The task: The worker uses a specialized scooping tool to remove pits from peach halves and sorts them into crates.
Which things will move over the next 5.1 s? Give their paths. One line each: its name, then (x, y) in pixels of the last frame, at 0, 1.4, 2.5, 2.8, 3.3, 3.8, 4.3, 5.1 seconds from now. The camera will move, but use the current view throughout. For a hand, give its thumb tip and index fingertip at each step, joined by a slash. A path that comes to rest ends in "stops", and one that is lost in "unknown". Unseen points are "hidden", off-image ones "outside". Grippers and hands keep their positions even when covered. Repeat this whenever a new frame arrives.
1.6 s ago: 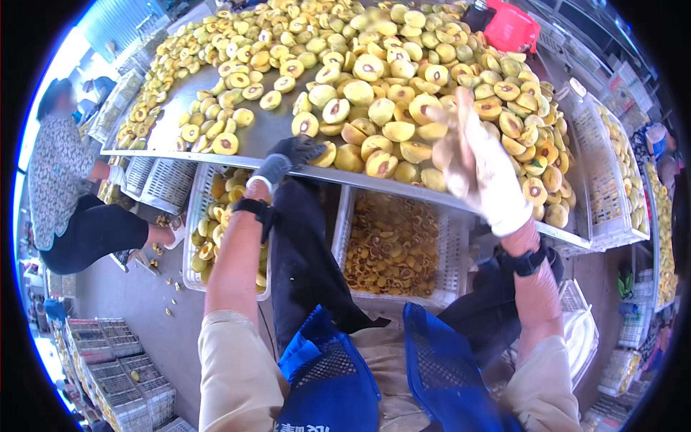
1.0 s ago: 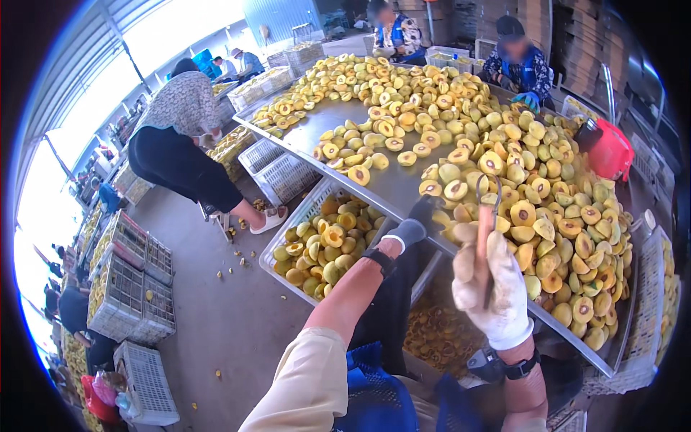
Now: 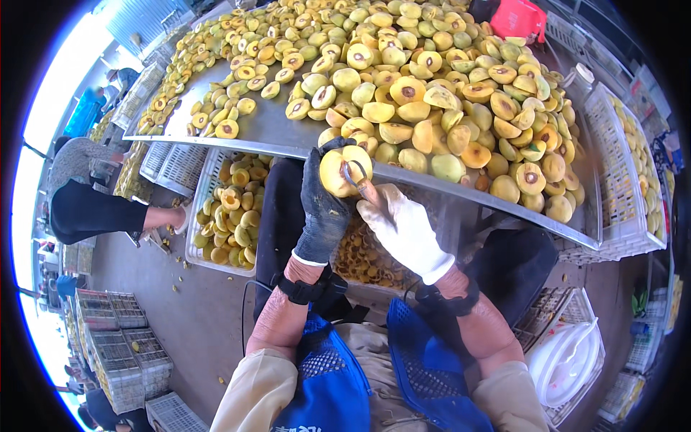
wooden-handled pitting scoop: (365, 188) (362, 216) (349, 225) (365, 214) (368, 206) (402, 184) (409, 175) (364, 206)
yellow peach half: (345, 171) (356, 196) hidden hidden hidden hidden hidden hidden
yellow peach half: (359, 145) (359, 145) (359, 145) (359, 145) (357, 140) (358, 164) (373, 176) (352, 192)
left hand: (356, 171)/(342, 148) (327, 174)/(336, 165) (204, 168)/(205, 165) (310, 137)/(305, 131) (360, 145)/(341, 132) (356, 173)/(342, 145) (370, 179)/(367, 144) (361, 191)/(335, 161)
right hand: (365, 209)/(379, 208) (359, 233)/(362, 241) (356, 236)/(354, 259) (367, 227)/(362, 248) (364, 224)/(362, 240) (385, 201)/(382, 202) (401, 182)/(386, 193) (364, 223)/(376, 224)

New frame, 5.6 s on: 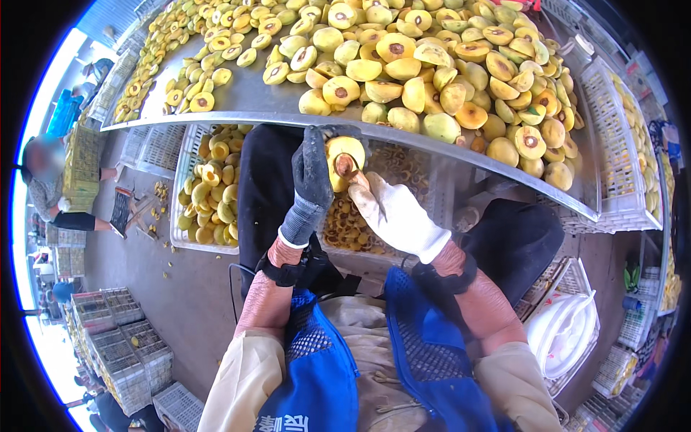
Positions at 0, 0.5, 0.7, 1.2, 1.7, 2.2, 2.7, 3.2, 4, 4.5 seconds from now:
wooden-handled pitting scoop: (357, 178) (358, 172) (352, 193) (344, 202) (349, 212) (343, 214) (344, 205) (337, 212) (344, 194) (334, 204)
yellow peach half: (344, 162) (346, 157) (347, 178) (337, 171) (355, 187) (346, 182) (349, 181) (347, 192) (307, 159) (336, 179)
left hand: (347, 161)/(317, 132) (342, 147)/(335, 126) (317, 149)/(331, 136) (351, 158)/(341, 139) (331, 153)/(334, 136) (300, 172)/(311, 156) (332, 169)/(324, 121) (348, 186)/(332, 119) (299, 142)/(308, 117) (332, 167)/(303, 117)
right hand: (358, 192)/(366, 193) (366, 174)/(356, 210) (352, 206)/(351, 228) (349, 209)/(347, 235) (364, 212)/(366, 253) (349, 220)/(349, 259) (361, 204)/(362, 254) (354, 213)/(353, 258) (362, 191)/(350, 238) (347, 205)/(344, 247)

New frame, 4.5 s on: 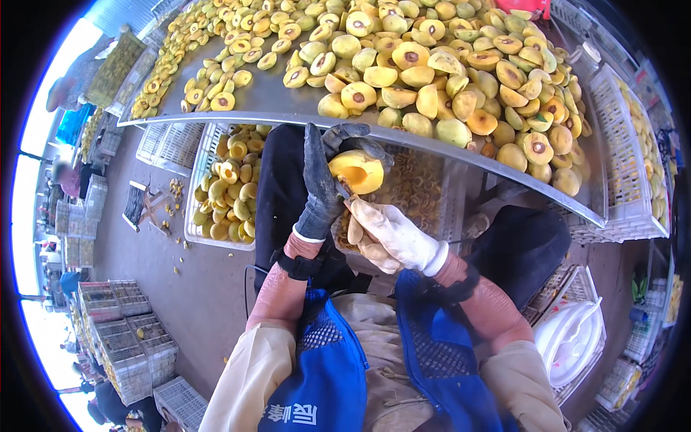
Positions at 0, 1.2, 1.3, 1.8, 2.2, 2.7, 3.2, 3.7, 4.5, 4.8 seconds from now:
wooden-handled pitting scoop: (351, 200) (375, 210) (379, 209) (397, 161) (392, 153) (390, 153) (382, 159) (384, 164) (376, 183) (370, 192)
yellow peach half: (358, 96) (358, 96) (358, 96) (361, 96) (370, 100) (350, 116) (370, 134) (382, 142) (374, 162) (373, 170)
left hand: (350, 165)/(324, 119) (186, 158)/(183, 154) (192, 153)/(192, 149) (360, 103)/(347, 86) (365, 104)/(354, 90) (372, 128)/(349, 104) (374, 130)/(368, 114) (376, 136)/(372, 123) (347, 138)/(353, 128) (349, 141)/(347, 124)
right hand: (363, 201)/(358, 242) (375, 217)/(389, 210) (376, 216)/(390, 210) (391, 177)/(404, 168) (387, 171)/(401, 167) (388, 173)/(395, 169) (381, 175)/(390, 182) (382, 177)/(387, 182) (378, 192)/(371, 217) (379, 196)/(370, 232)

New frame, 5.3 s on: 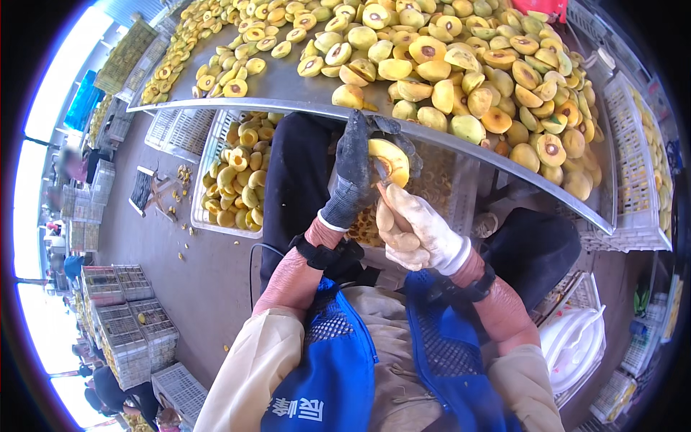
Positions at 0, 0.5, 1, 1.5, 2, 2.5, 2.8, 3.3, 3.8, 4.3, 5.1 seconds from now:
wooden-handled pitting scoop: (384, 189) (377, 192) (380, 176) (390, 173) (397, 163) (400, 151) (384, 166) (389, 165) (390, 165) (389, 186) (385, 188)
yellow peach half: (388, 163) (382, 167) (285, 117) hidden hidden hidden hidden hidden hidden hidden hidden
yellow peach half: hidden hidden hidden hidden (358, 74) (386, 134) (377, 145) (381, 146) (384, 146) (384, 164) (384, 167)
left hand: (386, 154)/(358, 113) (386, 160)/(341, 114) (249, 116)/(273, 97) (332, 72)/(313, 77) (342, 74)/(338, 67) (373, 134)/(376, 109) (378, 146)/(369, 119) (387, 145)/(376, 125) (379, 142)/(372, 124) (372, 159)/(368, 148) (368, 144)/(371, 135)
right hand: (399, 187)/(388, 227) (391, 191)/(382, 236) (395, 175)/(379, 205) (398, 168)/(377, 192) (398, 165)/(382, 190) (395, 166)/(392, 176) (382, 180)/(396, 181) (383, 181)/(392, 184) (384, 180)/(390, 182) (383, 202)/(381, 206) (395, 193)/(384, 227)

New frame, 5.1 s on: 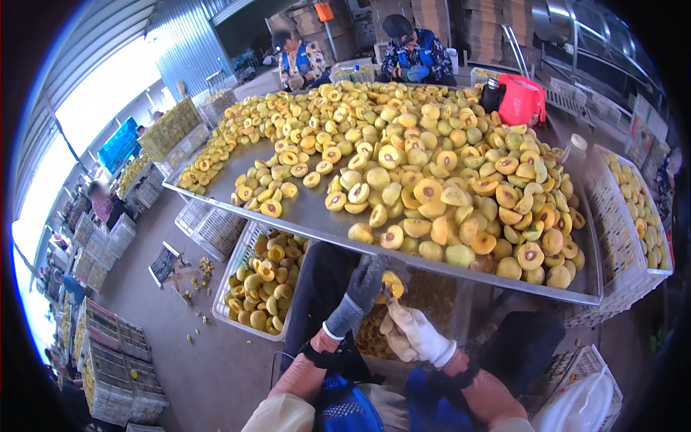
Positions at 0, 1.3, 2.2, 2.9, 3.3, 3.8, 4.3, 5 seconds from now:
wooden-handled pitting scoop: (391, 302) (402, 293) (393, 289) (379, 292) (386, 288) (381, 292) stops
yellow peach half: (391, 286) (322, 248) hidden hidden hidden hidden hidden hidden
white plastic crate of pitted peaches: (262, 281) (262, 281) (274, 281) (278, 283) (261, 277) (261, 277) (273, 281) (267, 280)
left hand: (378, 268)/(381, 261) (310, 243)/(314, 234) (225, 301)/(225, 302) (235, 314)/(235, 313) (272, 271)/(265, 250) (217, 287)/(210, 277) (231, 308)/(227, 306) (245, 282)/(235, 271)
right hand: (398, 305)/(389, 332) (410, 293)/(399, 316) (402, 286)/(390, 305) (383, 289)/(376, 308) (391, 286)/(384, 301) (383, 289)/(380, 307) (378, 291)/(377, 310) (377, 292)/(378, 311)

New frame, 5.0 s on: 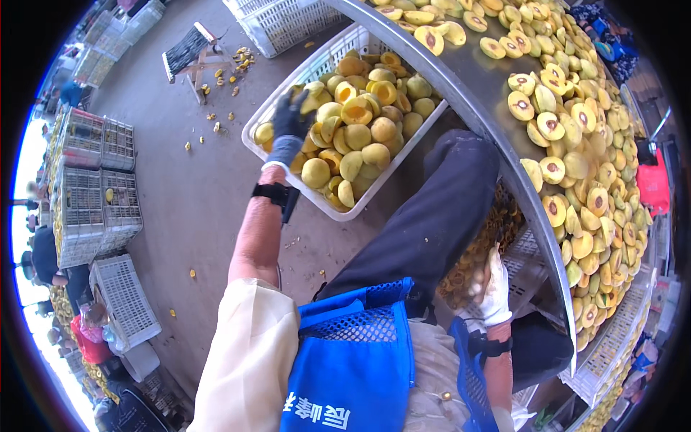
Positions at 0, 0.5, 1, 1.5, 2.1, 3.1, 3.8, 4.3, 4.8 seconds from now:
wooden-handled pitting scoop: (494, 251) (496, 250) (491, 253) (484, 249) (480, 243) (481, 249) (477, 244) (484, 250) (474, 244)
left hand: (314, 109)/(306, 89) (289, 120)/(282, 101) (321, 121)/(318, 103) (294, 119)/(291, 104) (309, 108)/(303, 96) (326, 195)/(327, 177) (329, 200)/(335, 180) (340, 200)/(335, 181) (323, 184)/(330, 165)
right hand: (499, 249)/(480, 261) (500, 249)/(481, 260) (490, 250)/(475, 261) (488, 244)/(468, 261) (487, 239)/(468, 253) (483, 248)/(467, 263) (478, 244)/(462, 260) (483, 252)/(466, 261) (463, 254)/(456, 272)

